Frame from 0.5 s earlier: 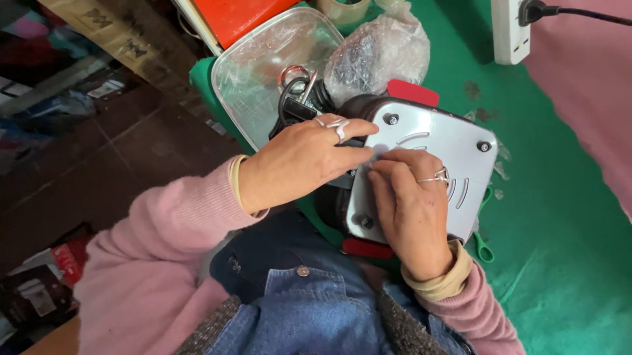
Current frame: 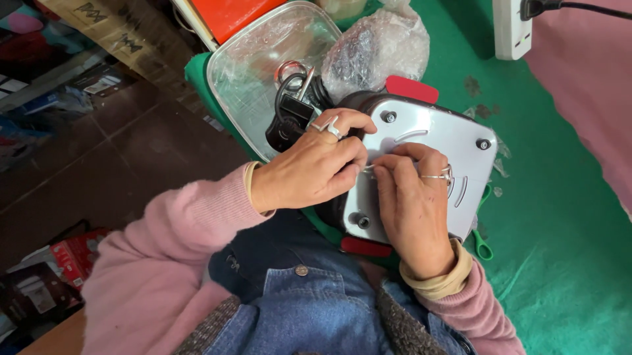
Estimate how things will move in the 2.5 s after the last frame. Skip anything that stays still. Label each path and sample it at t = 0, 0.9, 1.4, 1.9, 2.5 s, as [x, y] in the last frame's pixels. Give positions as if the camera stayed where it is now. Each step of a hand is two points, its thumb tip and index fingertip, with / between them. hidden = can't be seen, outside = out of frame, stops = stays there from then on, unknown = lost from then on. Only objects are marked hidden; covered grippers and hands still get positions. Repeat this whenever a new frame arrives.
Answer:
small piece of clear plastic film: [369, 170] [359, 174] [358, 179] [371, 186] [394, 179]
left hand: [359, 167]/[354, 160] [342, 197]/[369, 140] [343, 198]/[368, 130] [345, 205]/[366, 176] [350, 207]/[367, 169]
right hand: [378, 171]/[382, 163] [365, 182]/[363, 172] [359, 184]/[363, 178] [372, 193]/[373, 187] [409, 182]/[402, 175]

